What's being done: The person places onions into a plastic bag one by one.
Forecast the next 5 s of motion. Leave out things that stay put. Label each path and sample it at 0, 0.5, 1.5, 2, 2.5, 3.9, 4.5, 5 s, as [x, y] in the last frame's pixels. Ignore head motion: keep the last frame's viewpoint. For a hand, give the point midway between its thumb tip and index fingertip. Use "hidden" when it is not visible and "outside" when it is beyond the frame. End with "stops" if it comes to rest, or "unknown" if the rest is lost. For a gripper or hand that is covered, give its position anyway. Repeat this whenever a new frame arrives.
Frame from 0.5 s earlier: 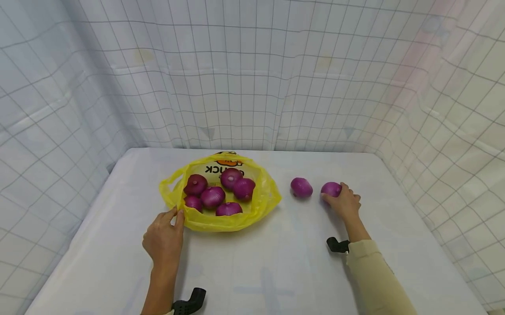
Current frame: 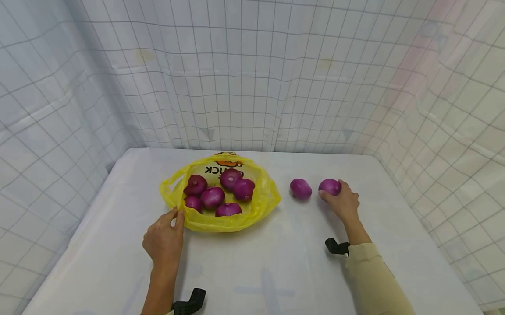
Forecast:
large purple onion: [330, 188] [301, 171] [222, 183] [224, 184] [227, 191] stops
oval purple onion: [301, 189] [301, 189] [301, 189] [301, 189] [301, 189] [300, 187] [300, 182] [286, 170]
right hand: [323, 186] [293, 168] [213, 180] [215, 182] [237, 169] [294, 186] [293, 182] [278, 170]

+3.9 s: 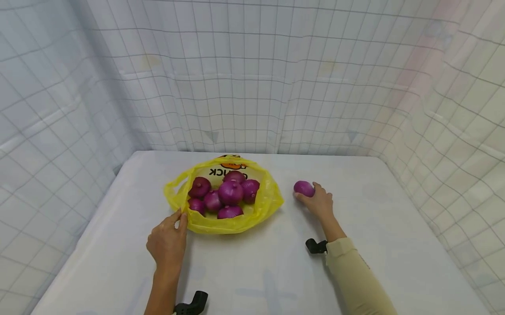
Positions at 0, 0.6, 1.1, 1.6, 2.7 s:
oval purple onion: [304, 189] [304, 184] [289, 172] [238, 177] [203, 188]
right hand: [298, 188] [296, 184] [280, 172] [230, 177] [196, 188]

